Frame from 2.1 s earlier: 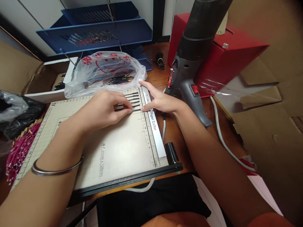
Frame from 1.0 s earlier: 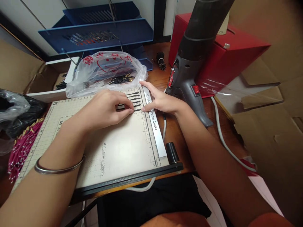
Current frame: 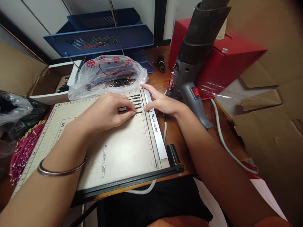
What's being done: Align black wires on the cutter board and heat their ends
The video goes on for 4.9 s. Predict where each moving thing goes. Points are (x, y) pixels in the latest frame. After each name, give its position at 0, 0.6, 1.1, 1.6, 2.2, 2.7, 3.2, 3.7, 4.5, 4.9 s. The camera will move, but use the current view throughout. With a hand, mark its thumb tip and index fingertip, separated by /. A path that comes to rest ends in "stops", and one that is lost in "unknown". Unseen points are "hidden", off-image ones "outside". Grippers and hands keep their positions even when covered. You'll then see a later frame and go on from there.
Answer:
black wire: (135, 108) (131, 108) (130, 108) (131, 108) (131, 108) (130, 109) stops
left hand: (136, 112)/(135, 115) (134, 107)/(133, 109) (135, 107)/(133, 110) (135, 108)/(134, 111) (135, 108)/(134, 111) (133, 108)/(133, 111) (131, 109)/(132, 112) (132, 108)/(132, 111) (135, 105)/(131, 85) (136, 106)/(128, 85)
right hand: (144, 109)/(137, 84) (142, 106)/(140, 84) (140, 108)/(140, 84) (140, 109)/(139, 84) stops

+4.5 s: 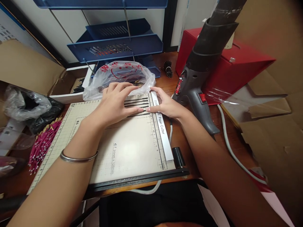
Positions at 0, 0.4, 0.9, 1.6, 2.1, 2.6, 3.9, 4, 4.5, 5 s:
left hand: (143, 107)/(139, 89) (143, 108)/(136, 89) (143, 109)/(137, 91) (143, 109)/(139, 112) (143, 110)/(140, 113) (144, 109)/(141, 112) (143, 110)/(140, 112) (143, 110)/(140, 112) (142, 107)/(139, 109) (143, 115)/(139, 116)

